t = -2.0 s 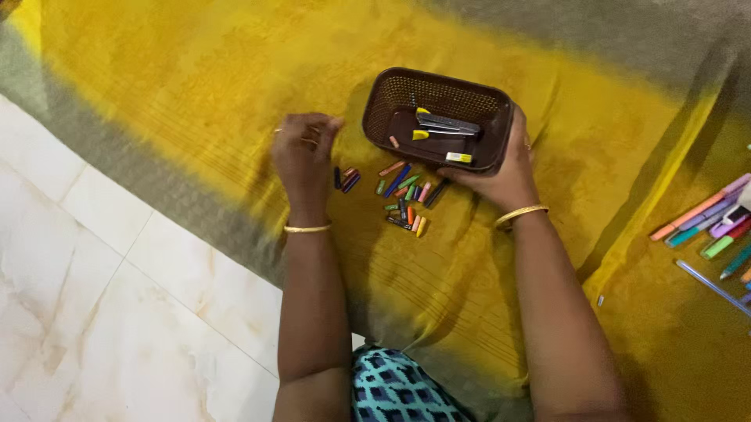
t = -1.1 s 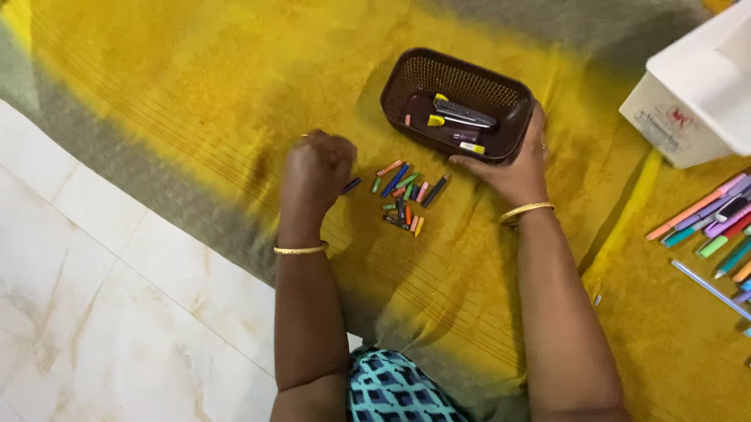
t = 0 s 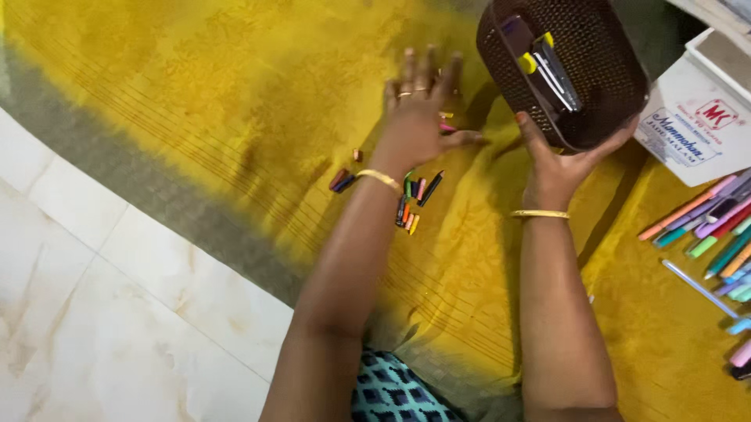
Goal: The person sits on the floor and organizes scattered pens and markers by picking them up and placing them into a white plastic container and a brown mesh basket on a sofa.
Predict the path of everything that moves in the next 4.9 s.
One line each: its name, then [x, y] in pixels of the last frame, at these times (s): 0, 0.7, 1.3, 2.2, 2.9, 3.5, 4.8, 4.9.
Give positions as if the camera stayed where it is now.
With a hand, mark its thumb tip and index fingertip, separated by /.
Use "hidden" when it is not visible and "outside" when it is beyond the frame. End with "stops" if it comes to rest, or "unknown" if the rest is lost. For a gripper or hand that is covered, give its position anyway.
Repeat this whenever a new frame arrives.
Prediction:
brown mesh basket: [562, 68] [465, 92] [517, 75] [470, 108] [492, 88] [472, 112] [637, 248] [706, 365]
pink crayon piece: [447, 127] [447, 127] [447, 128] [519, 106] [519, 106] [519, 106] hidden hidden
dark purple crayon: [345, 184] hidden hidden hidden [344, 186] [434, 128] hidden hidden
yellow crayon: hidden hidden hidden hidden [396, 130] [396, 130] [396, 130] [486, 225]
long blue crayon: [412, 159] [412, 159] [412, 159] [412, 159] [412, 159] [412, 159] [412, 159] [457, 222]
left hand: [474, 134]/[449, 59] [385, 60]/[379, 21] [427, 128]/[435, 124] [457, 77]/[481, 70] [342, 179]/[331, 159] [440, 96]/[439, 61] [459, 228]/[433, 185] [490, 279]/[479, 237]
right hand: [520, 125]/[627, 110] [461, 146]/[538, 87] [498, 133]/[590, 88] [467, 167]/[524, 83] [484, 148]/[558, 85] [469, 171]/[529, 87] [600, 296]/[741, 276] [650, 401]/outside

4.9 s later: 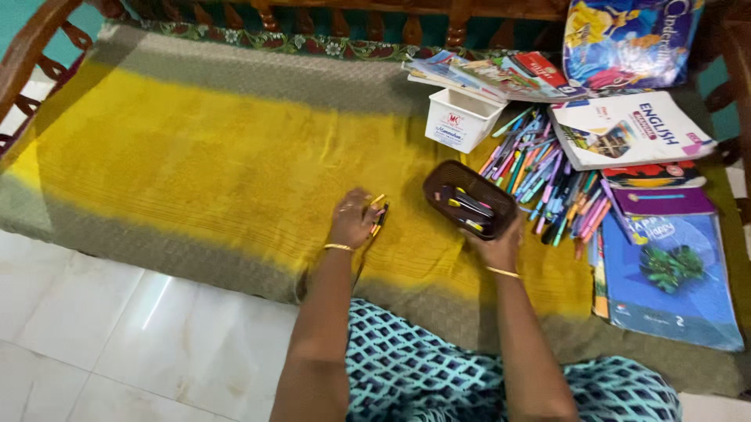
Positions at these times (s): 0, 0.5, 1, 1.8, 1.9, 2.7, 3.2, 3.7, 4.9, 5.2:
brown mesh basket: [468, 200] [488, 223] [493, 240] [491, 240] [492, 242] [487, 240] [483, 237] stops
yellow crayon: [378, 198] [396, 204] [421, 213] stops
long blue crayon: [342, 179] [429, 241] [427, 224] stops
left hand: [374, 206]/[367, 193] [428, 245]/[419, 214] [396, 234]/[393, 227] [410, 219]/[406, 215] [416, 237]/[412, 227] [412, 232]/[404, 222] [434, 218]/[431, 209] [402, 227]/[397, 229] [416, 222]/[412, 215] [446, 222]/[447, 214]
right hand: [462, 231]/[511, 202] [481, 257]/[530, 231] [490, 274]/[540, 238] [491, 277]/[539, 240] [492, 276]/[539, 239] [488, 276]/[535, 239] [487, 274]/[531, 232] [494, 283]/[538, 235] [484, 275]/[534, 229] [485, 276]/[527, 229]

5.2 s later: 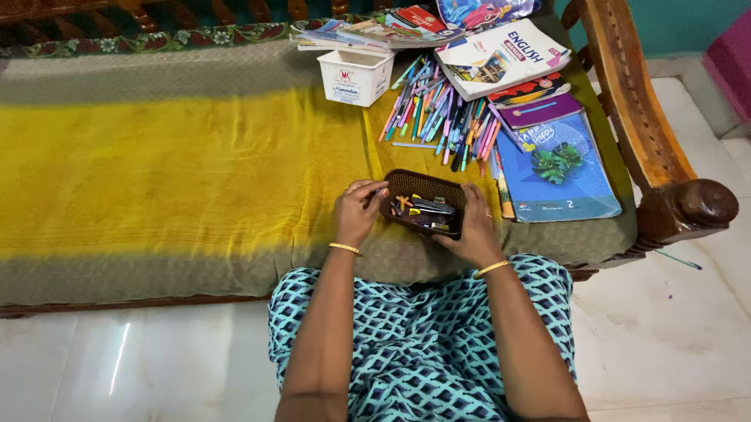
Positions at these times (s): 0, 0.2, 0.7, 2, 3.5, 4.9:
left hand: [386, 191]/[385, 183] [386, 188]/[387, 173] [343, 197]/[342, 195] [350, 194]/[347, 194] [364, 192]/[360, 185] [358, 176]/[359, 174]

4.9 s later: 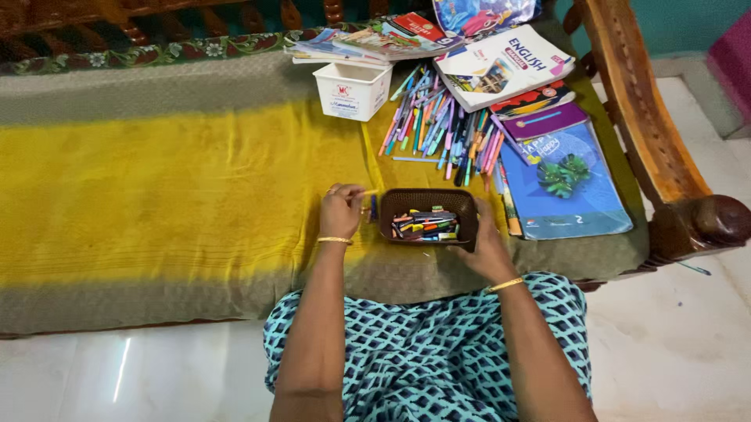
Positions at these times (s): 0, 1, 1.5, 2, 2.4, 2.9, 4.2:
brown mesh basket: [428, 218] [427, 217] [428, 219] [448, 213] [445, 213] [440, 215] [273, 181]
left hand: [359, 194]/[361, 192] [375, 198]/[375, 194] [371, 203]/[370, 184] [359, 209]/[359, 210] [361, 206]/[359, 202] [367, 226]/[366, 226] [306, 153]/[259, 134]
right hand: [449, 250]/[476, 196] [451, 250]/[476, 197] [444, 256]/[474, 191] [468, 242]/[464, 234] [460, 243]/[460, 238] [453, 246]/[454, 241] [450, 241]/[471, 209]

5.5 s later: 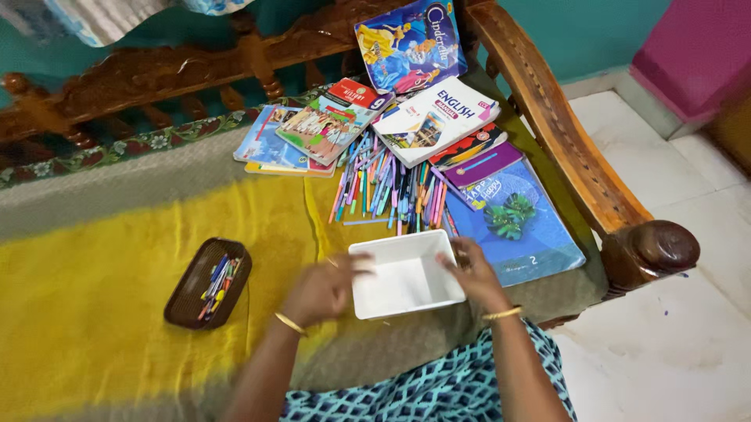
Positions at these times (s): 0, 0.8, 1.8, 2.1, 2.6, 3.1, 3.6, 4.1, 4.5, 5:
white plastic container: [406, 274] [420, 298] [441, 303] [439, 302] [442, 301] [430, 324] [414, 322] [415, 325] [410, 334] [402, 351]
bunch of colorful pens: [381, 185] [379, 170] [329, 253] [329, 259] [333, 267] [320, 279] stops
mint green pen: hidden hidden hidden hidden hidden hidden [319, 326] outside stops
pink-purple pen: hidden hidden hidden hidden hidden hidden hidden [302, 328] [370, 358] [375, 401]
left hand: [337, 286]/[361, 279] [397, 211]/[376, 178] [447, 204]/[412, 171] [425, 186]/[414, 163] [346, 269]/[333, 237] [308, 309]/[302, 293] [325, 296]/[326, 283] [299, 316]/[293, 307] [346, 347]/[351, 337] [254, 324]/[249, 322]
right hand: [443, 258]/[453, 240] [465, 273]/[458, 242] [484, 296]/[489, 264] [483, 291]/[486, 260] [485, 301]/[488, 273] [469, 332]/[480, 322] [459, 323]/[468, 307] [457, 320]/[469, 310] [457, 316]/[474, 297] [404, 372]/[402, 363]

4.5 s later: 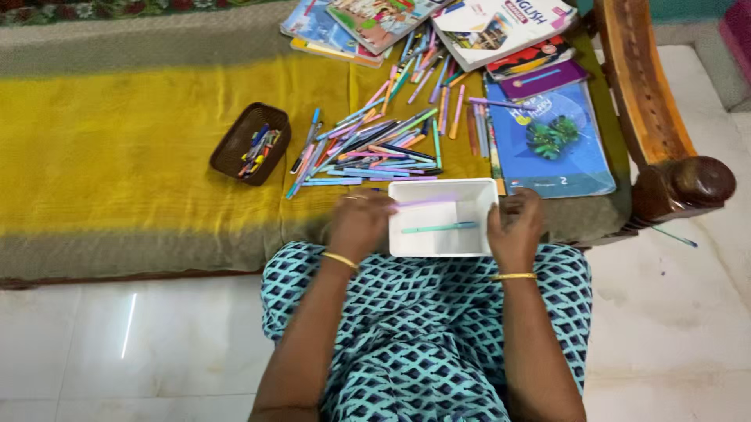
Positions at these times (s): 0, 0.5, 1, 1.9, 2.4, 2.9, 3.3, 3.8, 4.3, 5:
pink-purple pen: [427, 202] [425, 235] stops
teal pen: [299, 179] [298, 183] [343, 198] [423, 248] [421, 247] [421, 247] hidden hidden hidden hidden
orange pen: hidden hidden [294, 179] [294, 179] [305, 159] [301, 159] [426, 254] hidden hidden hidden
lavender-blue pen: [332, 182] [332, 182] [332, 182] [332, 182] [332, 182] [332, 182] [332, 182] [346, 187] [405, 225] hidden
left hand: [387, 213]/[392, 207] [292, 192]/[287, 190] [344, 202]/[345, 194] [307, 178]/[299, 181] [332, 174]/[320, 169] [288, 187]/[289, 185] [369, 202]/[367, 186] [321, 181]/[319, 176] [400, 206]/[398, 191] [347, 192]/[336, 187]
right hand: [496, 206]/[517, 190] [442, 236]/[443, 226] [507, 212]/[509, 206] [449, 257]/[438, 247] [443, 258]/[440, 231] [453, 245]/[456, 201] [449, 247]/[443, 221] [450, 247]/[438, 236] [443, 247]/[438, 213] [437, 237]/[448, 203]

